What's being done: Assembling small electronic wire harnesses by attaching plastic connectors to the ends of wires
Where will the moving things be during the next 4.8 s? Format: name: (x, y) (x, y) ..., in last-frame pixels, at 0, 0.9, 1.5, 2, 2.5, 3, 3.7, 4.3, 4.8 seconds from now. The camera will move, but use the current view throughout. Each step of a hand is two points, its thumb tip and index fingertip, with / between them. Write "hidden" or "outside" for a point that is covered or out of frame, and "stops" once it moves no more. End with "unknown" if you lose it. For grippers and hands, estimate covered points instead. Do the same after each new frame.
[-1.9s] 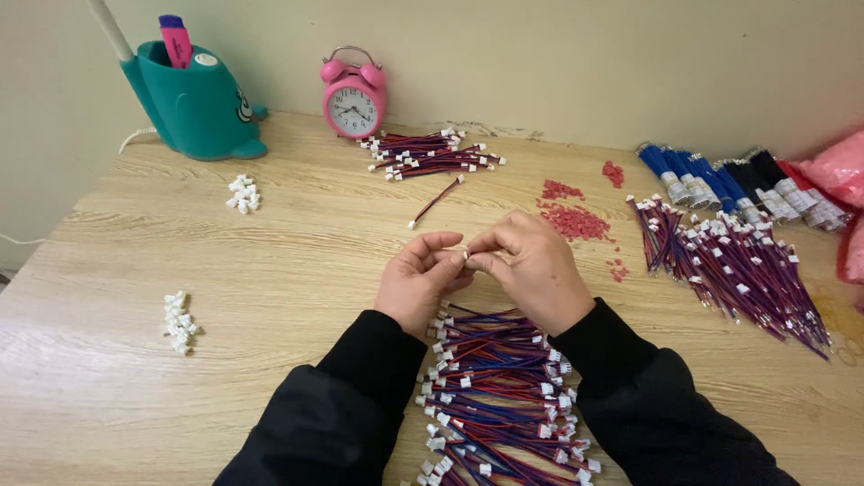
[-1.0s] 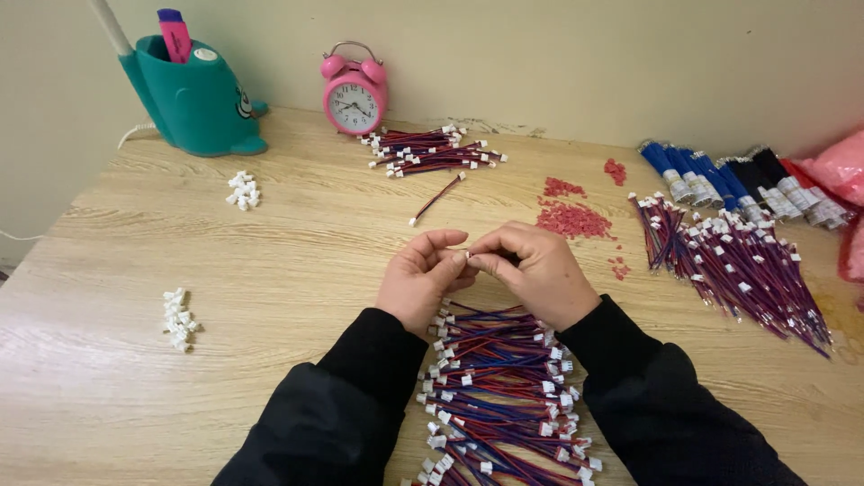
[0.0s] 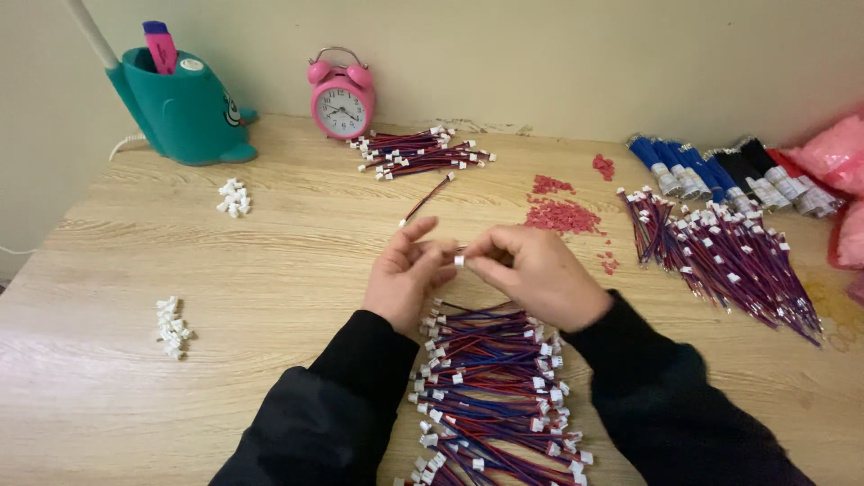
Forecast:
red and blue wire harness with white connectors: (475, 259) (475, 245) (482, 252) (484, 251) (484, 251) (458, 250) (484, 247) (476, 257) (477, 259)
left hand: (440, 253)/(436, 222) (428, 243)/(429, 229) (432, 250)/(436, 242) (434, 252)/(438, 243) (438, 252)/(440, 243) (439, 250)/(441, 241) stops
right hand: (474, 263)/(465, 258) (516, 253)/(523, 251) (571, 235)/(567, 226) (551, 251)/(544, 247) (539, 251)/(540, 247) (490, 241)/(482, 234) (462, 253)/(459, 244) (462, 261)/(458, 256) (459, 266)/(461, 258)

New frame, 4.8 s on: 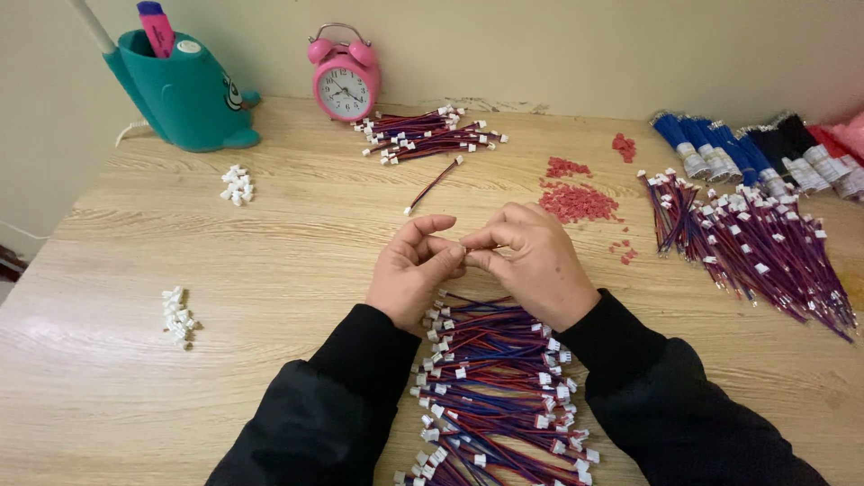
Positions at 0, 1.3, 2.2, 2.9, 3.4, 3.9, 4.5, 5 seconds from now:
red and blue wire harness with white connectors: (433, 184) (433, 184) (433, 184) (454, 196) (478, 238) (491, 225) (495, 232) (494, 232)
left hand: (458, 249)/(449, 222) (461, 253)/(455, 226) (444, 241)/(434, 208) (426, 233)/(402, 207) (440, 235)/(442, 224) (440, 236)/(443, 226) stops
right hand: (463, 256)/(465, 248) (462, 255)/(467, 250) (472, 258)/(459, 250) (461, 198)/(474, 196) (498, 245)/(504, 242) (634, 259)/(635, 253) (607, 251)/(613, 253) (600, 252)/(606, 249)

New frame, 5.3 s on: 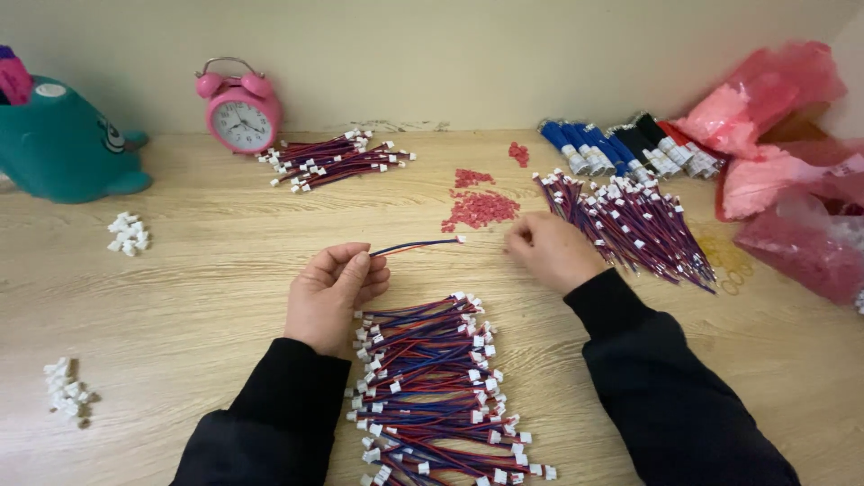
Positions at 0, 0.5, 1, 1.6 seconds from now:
red and blue wire harness with white connectors: (413, 244) (413, 246) (406, 238) (375, 252)
right hand: (506, 241)/(510, 242) (501, 251)/(506, 248) (454, 236)/(449, 225) (386, 255)/(378, 239)

